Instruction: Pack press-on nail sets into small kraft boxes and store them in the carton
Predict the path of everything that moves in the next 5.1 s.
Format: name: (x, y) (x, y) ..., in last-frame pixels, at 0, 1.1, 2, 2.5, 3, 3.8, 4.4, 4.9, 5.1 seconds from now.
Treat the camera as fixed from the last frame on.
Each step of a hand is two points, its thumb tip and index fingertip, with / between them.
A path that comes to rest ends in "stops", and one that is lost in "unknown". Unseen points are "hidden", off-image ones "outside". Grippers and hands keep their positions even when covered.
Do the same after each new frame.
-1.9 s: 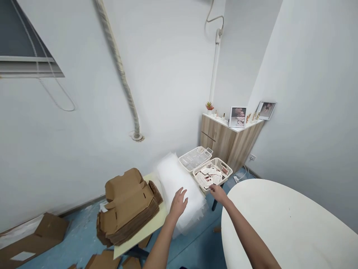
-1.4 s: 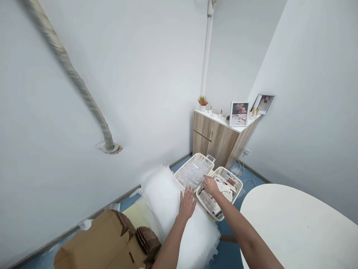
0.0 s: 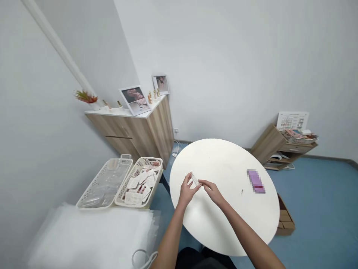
clear plastic hinged case: (194, 179) (219, 190) (216, 191) (211, 196) stops
card of purple press-on nails: hidden hidden hidden hidden hidden hidden (146, 187) (188, 189) (199, 189)
left hand: (200, 185)/(192, 173) (221, 186)/(217, 183) (208, 184)/(208, 186) (190, 192)/(188, 189) (144, 209)/(140, 201) (129, 201)/(135, 198) (143, 187)/(143, 184) (187, 189)/(183, 182) (198, 192)/(191, 187)
right hand: (202, 185)/(197, 181) (222, 192)/(219, 184) (225, 188)/(223, 190) (221, 189)/(220, 187) (164, 189)/(163, 185) (144, 194)/(144, 195) (151, 191)/(150, 192) (193, 188)/(193, 191) (204, 190)/(205, 194)

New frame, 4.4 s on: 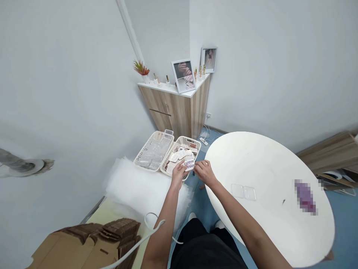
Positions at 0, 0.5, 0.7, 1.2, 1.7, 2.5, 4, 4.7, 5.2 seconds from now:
clear plastic hinged case: (244, 192) (244, 192) (244, 192) (244, 192) (247, 190) (244, 189) (245, 196) (243, 195) (250, 175)
card of purple press-on nails: (189, 164) (227, 178) (237, 181) (243, 187) (239, 188) (238, 190) (245, 196) (243, 195) (250, 175)
left hand: (187, 164)/(185, 160) (226, 178)/(221, 170) (236, 184)/(227, 176) (245, 191)/(240, 180) (237, 192)/(241, 184) (234, 195)/(235, 184) (241, 211)/(247, 201) (240, 206)/(235, 185) (244, 204)/(236, 179)
right hand: (194, 170)/(192, 169) (235, 179)/(233, 182) (245, 185)/(244, 189) (252, 196)/(249, 196) (264, 196)/(259, 195) (257, 195)/(254, 192) (250, 211)/(243, 200) (243, 203)/(243, 189) (251, 181)/(250, 170)

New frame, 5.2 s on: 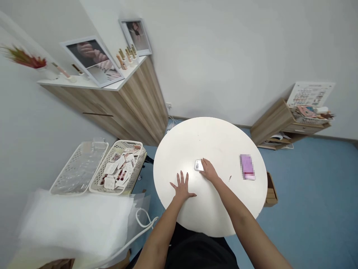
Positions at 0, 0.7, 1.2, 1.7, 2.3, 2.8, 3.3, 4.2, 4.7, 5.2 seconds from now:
clear plastic hinged case: (199, 165) (199, 167) (199, 167) (199, 167) (199, 167) (199, 167) (199, 167) (200, 165) (192, 180) (193, 185)
card of purple press-on nails: (199, 165) (199, 167) (199, 167) (199, 167) (199, 167) (199, 167) (199, 167) (200, 165) (192, 180) (193, 185)
white foam wrapping sheet: hidden hidden hidden (61, 244) (99, 224) (185, 189) (183, 186) (190, 184) stops
left hand: (195, 195)/(187, 173) (163, 198)/(165, 192) (98, 251)/(99, 238) (83, 252)/(91, 249) (135, 220)/(142, 216) (187, 208)/(190, 193) (176, 202)/(180, 186) (190, 206)/(189, 184) (186, 201)/(188, 191) (182, 200)/(185, 200)
right hand: (201, 171)/(200, 160) (174, 180)/(172, 171) (114, 231)/(110, 228) (106, 235)/(98, 230) (154, 193)/(147, 192) (216, 198)/(210, 196) (197, 192)/(195, 193) (199, 167)/(202, 158) (196, 184)/(191, 173) (198, 194)/(197, 185)

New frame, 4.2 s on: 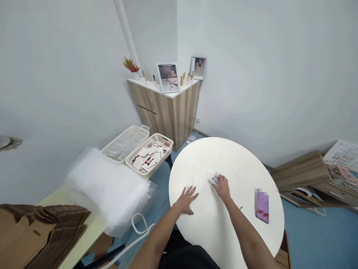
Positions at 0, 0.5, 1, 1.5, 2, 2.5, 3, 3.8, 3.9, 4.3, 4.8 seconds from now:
clear plastic hinged case: (215, 180) (203, 191) (204, 195) (202, 205) (203, 202) (205, 201) hidden hidden hidden hidden hidden
card of purple press-on nails: (215, 180) (203, 191) (204, 195) (202, 205) hidden hidden hidden hidden hidden hidden hidden
white foam wrapping sheet: (200, 193) (200, 193) (200, 193) (202, 202) (202, 200) (207, 200) (206, 206) (204, 196) (203, 194) (204, 193) (205, 200)
left hand: (194, 216)/(199, 193) (191, 209)/(197, 200) (189, 205)/(192, 207) (190, 211)/(191, 211) (198, 215)/(207, 208) (196, 206)/(205, 200) (198, 214)/(205, 210) (201, 192)/(201, 192) (199, 191)/(199, 190) (195, 191)/(199, 182) (199, 206)/(205, 195)
right hand: (214, 182)/(218, 175) (205, 197)/(204, 184) (206, 207)/(207, 198) (213, 216)/(211, 217) (213, 203)/(213, 204) (209, 212)/(206, 203) (211, 212)/(207, 212) (209, 196)/(209, 194) (209, 194)/(209, 192) (210, 194)/(210, 189) (203, 209)/(205, 196)

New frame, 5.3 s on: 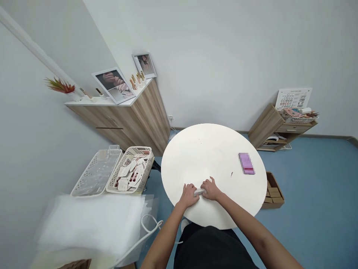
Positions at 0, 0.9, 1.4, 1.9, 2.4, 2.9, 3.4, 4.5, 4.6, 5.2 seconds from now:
white foam wrapping sheet: (199, 191) (197, 182) (192, 180) (191, 182) (194, 179) (197, 180) (197, 180) (200, 164) (200, 164) (198, 167)
right hand: (204, 193)/(202, 190) (209, 183)/(213, 182) (198, 189)/(195, 183) (199, 196)/(195, 188) (199, 195)/(195, 187) (208, 189)/(199, 184) (203, 186)/(195, 178) (207, 167)/(206, 163) (209, 167)/(206, 162) (151, 207)/(144, 198)

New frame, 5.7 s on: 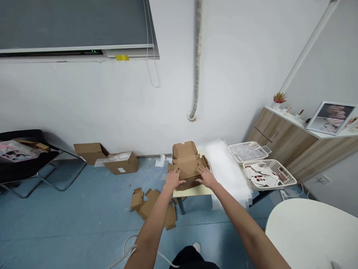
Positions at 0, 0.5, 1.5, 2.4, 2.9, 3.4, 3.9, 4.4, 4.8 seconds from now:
flat kraft box blank: (186, 163) (186, 161) (202, 148) outside outside outside outside outside outside
left hand: (186, 180)/(180, 170) (183, 175)/(179, 170) (195, 156)/(201, 153) outside outside outside outside outside outside
right hand: (196, 180)/(195, 169) (192, 177)/(196, 173) (212, 152)/(210, 153) outside outside outside outside outside outside

